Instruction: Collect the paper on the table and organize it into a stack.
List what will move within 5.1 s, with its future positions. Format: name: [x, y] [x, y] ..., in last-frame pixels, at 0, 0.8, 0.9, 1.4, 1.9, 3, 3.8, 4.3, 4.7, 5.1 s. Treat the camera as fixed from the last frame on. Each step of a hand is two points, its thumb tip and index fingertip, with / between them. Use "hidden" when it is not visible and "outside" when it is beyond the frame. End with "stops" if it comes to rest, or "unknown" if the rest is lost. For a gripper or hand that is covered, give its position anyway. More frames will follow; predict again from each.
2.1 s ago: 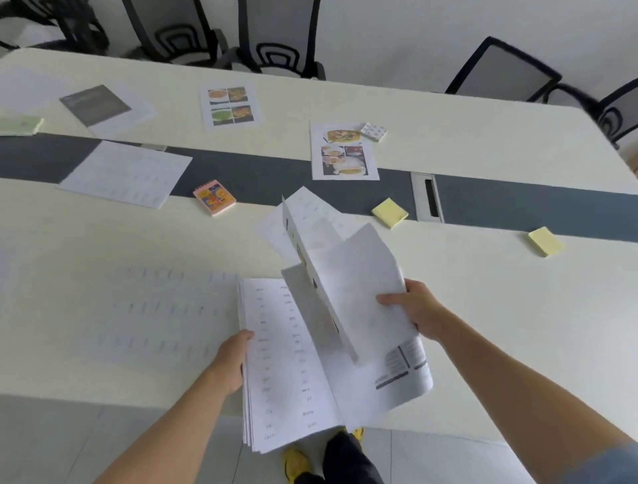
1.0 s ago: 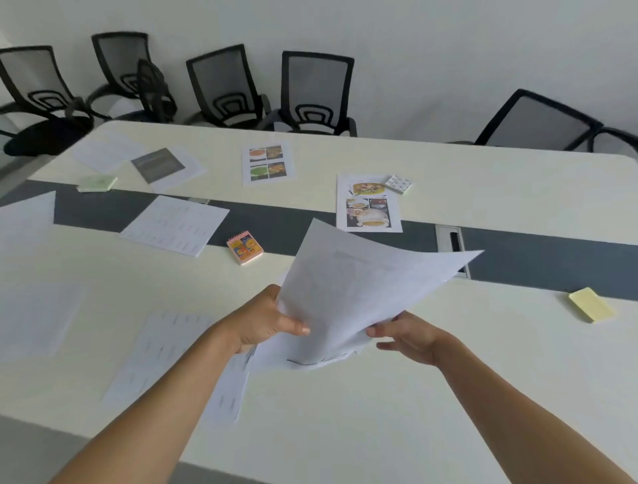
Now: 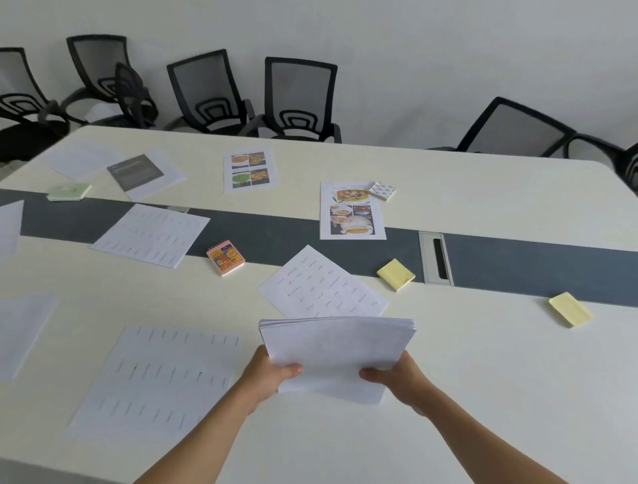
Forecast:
stack of white papers: [336, 354] [302, 283] [295, 284] [294, 283] [292, 285] [293, 295] [279, 299] [265, 309] [164, 306] [77, 328]
sheet with soup photos: [352, 211] [352, 211] [352, 211] [348, 211] [323, 227] [297, 294] hidden hidden hidden hidden
sheet with handwritten words: [321, 289] [321, 289] [321, 289] [321, 289] [321, 289] [324, 300] [278, 267] [252, 284] [138, 298] [41, 322]
left hand: [303, 369]/[302, 347] [279, 274]/[279, 271] [277, 273]/[277, 271] [275, 275]/[275, 271] [259, 244]/[272, 262] [273, 270]/[272, 275] [252, 260]/[263, 277] [253, 289]/[254, 288] [150, 287]/[157, 282] [62, 310]/[74, 306]
right hand: [361, 378]/[361, 355] [334, 259]/[338, 260] [353, 239]/[361, 238] [356, 230]/[376, 231] [341, 253]/[343, 256] [340, 295]/[351, 291] [307, 291]/[310, 293] [306, 318]/[324, 318] [258, 356]/[273, 348] [185, 364]/[207, 325]

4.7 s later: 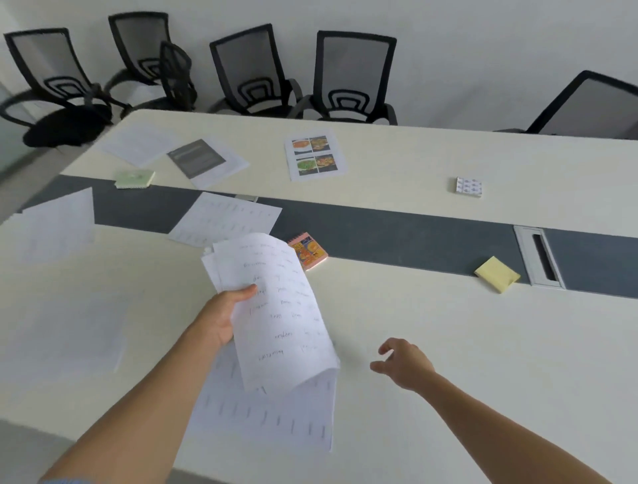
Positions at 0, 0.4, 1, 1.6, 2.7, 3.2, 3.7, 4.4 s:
stack of white papers: [274, 311] [182, 331] [157, 354] [159, 380] [98, 283] [124, 270] [126, 268] [122, 271]
sheet with handwritten words: [279, 311] [199, 331] [184, 361] hidden hidden hidden hidden hidden
sheet with handwritten words: [267, 404] [267, 404] [266, 364] [164, 373] [87, 278] [120, 264] [122, 263] hidden
sheet with handwritten words: [225, 220] [225, 220] [225, 220] [225, 220] [225, 220] [230, 223] [230, 227] [127, 263]
left hand: [260, 291]/[264, 285] [168, 312]/[174, 307] [139, 337]/[145, 334] [126, 332]/[146, 345] [85, 264]/[98, 262] [109, 253]/[111, 253] [110, 253]/[111, 252] [92, 223]/[114, 248]
right hand: [369, 367]/[379, 357] [289, 371]/[303, 328] [294, 357]/[305, 357] [196, 369]/[211, 369] [188, 247]/[209, 242] [228, 217]/[256, 201] [235, 225]/[248, 222] [130, 258]/[144, 267]

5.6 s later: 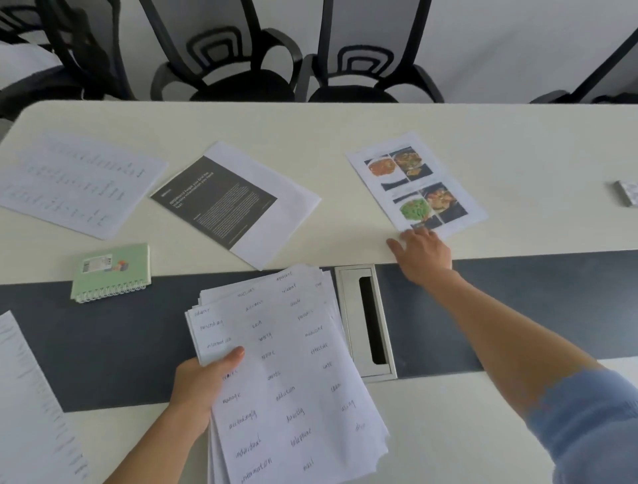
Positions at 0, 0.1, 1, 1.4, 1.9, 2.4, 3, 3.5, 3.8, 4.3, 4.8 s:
stack of white papers: [289, 384] [289, 385] [291, 385] [274, 400] [260, 445] outside outside outside outside outside outside
sheet with four food photos: [416, 188] [422, 208] [432, 192] [302, 367] [283, 413] outside outside outside outside hidden hidden
sheet with dense handwritten columns: [30, 409] [30, 409] [30, 409] [30, 409] [30, 409] [30, 409] [30, 409] [30, 409] [30, 409] [30, 409] [31, 395]
left hand: [246, 353]/[240, 351] [248, 352]/[241, 350] [249, 350]/[243, 351] [220, 317]/[238, 348] [232, 413]/[232, 394] outside unknown
right hand: [391, 238]/[405, 238] [400, 258]/[414, 264] [447, 236]/[448, 238] [328, 418]/[325, 417] outside/[352, 480] outside outside outside outside outside outside/[44, 414]

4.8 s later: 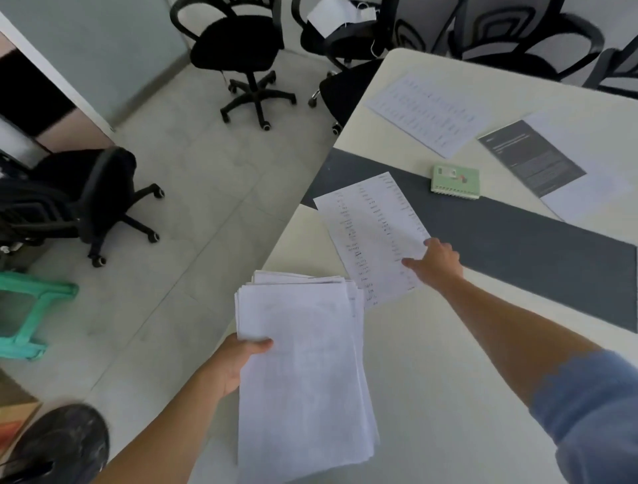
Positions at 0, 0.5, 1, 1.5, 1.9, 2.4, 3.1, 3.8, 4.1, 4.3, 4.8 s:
stack of white papers: [304, 377] [311, 359] [288, 342] [269, 316] [230, 258] [232, 157] [387, 124] [397, 146] [391, 151] [396, 155] [390, 98]
blank white sheet: [301, 379] [304, 372] [314, 387] hidden hidden hidden hidden hidden hidden hidden hidden
sheet with dense handwritten columns: [375, 237] [385, 235] [318, 278] [268, 317] [225, 257] [225, 151] [380, 109] [395, 132] [389, 139] [394, 144] [390, 89]
left hand: [274, 346]/[275, 338] [282, 329]/[276, 323] [259, 261]/[281, 276] [266, 288]/[277, 281] [228, 222]/[261, 224] [228, 115]/[254, 118] [379, 91]/[392, 88] [387, 131]/[409, 125] [383, 133]/[403, 130] [382, 144]/[395, 141] [393, 75]/[402, 84]
right hand: [403, 260]/[427, 245] [420, 265]/[424, 265] [349, 324]/[350, 328] [305, 369]/[333, 371] [350, 305]/[327, 307] [235, 174]/[255, 180] [374, 145]/[397, 148] [388, 150]/[418, 155] [384, 157]/[411, 165] [388, 161]/[405, 170] [413, 95]/[418, 103]

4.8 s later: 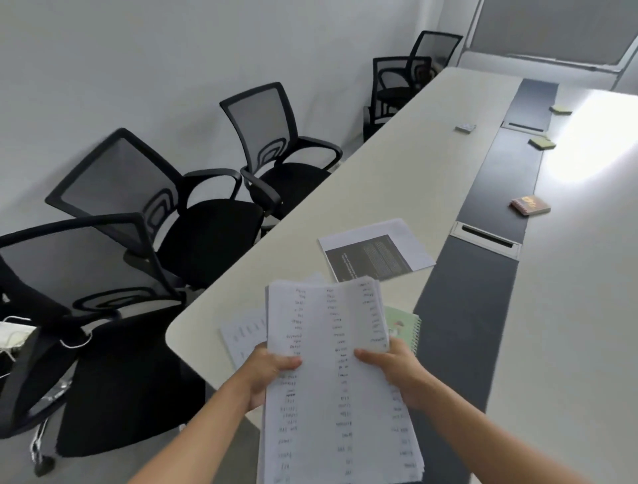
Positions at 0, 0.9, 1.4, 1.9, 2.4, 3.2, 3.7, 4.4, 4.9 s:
stack of white papers: [336, 381] [270, 319] [271, 309] [273, 309] [276, 308] [277, 308] [267, 309] [251, 316] [243, 327]
sheet with dense handwritten columns: [336, 381] [270, 319] [271, 309] [273, 309] [276, 308] [277, 308] hidden hidden hidden
sheet with dark printed block: [374, 254] [373, 255] [355, 254] [347, 248] [343, 238] [363, 196] [278, 311] [261, 321] [255, 342]
sheet with handwritten columns: [246, 336] [246, 336] [246, 336] [246, 336] [246, 336] [246, 336] [246, 336] [293, 260] [250, 208]
left hand: [300, 366]/[305, 355] [253, 303]/[255, 301] [255, 299]/[256, 297] [255, 297]/[255, 296] [255, 298]/[255, 296] [255, 295]/[255, 296] [243, 263]/[256, 283] [234, 298]/[234, 302] [227, 294]/[229, 304]
right hand: [357, 354]/[355, 349] [368, 266]/[397, 267] [356, 257]/[389, 245] [345, 259]/[363, 264] [341, 243]/[363, 252] [359, 208]/[360, 208] [296, 308]/[297, 313] [327, 290]/[331, 288] [321, 208]/[322, 204]

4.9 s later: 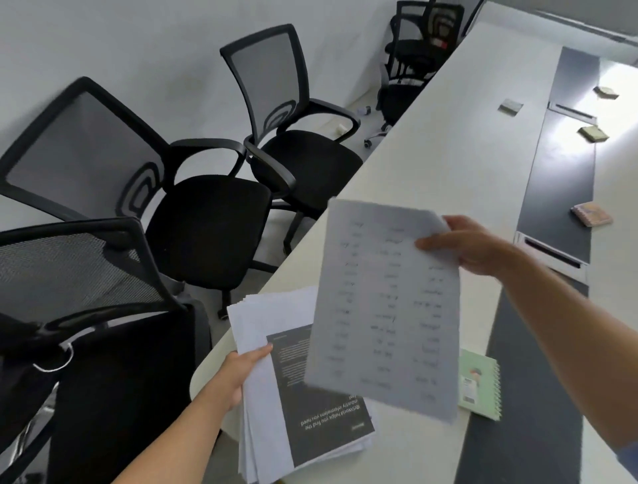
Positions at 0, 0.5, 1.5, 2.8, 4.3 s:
stack of white papers: [297, 389] [305, 375] [372, 297] [365, 346] [279, 346]
sheet with handwritten columns: [387, 304] [310, 359] [388, 301] [386, 350] [260, 343]
left hand: [273, 346]/[272, 353] [288, 359]/[291, 348] [327, 304]/[320, 281] [328, 340]/[331, 319] [234, 333]/[241, 315]
right hand: [418, 248]/[413, 238] [350, 300]/[366, 299] [390, 320]/[400, 312] [384, 368]/[391, 353] [348, 360]/[364, 361]

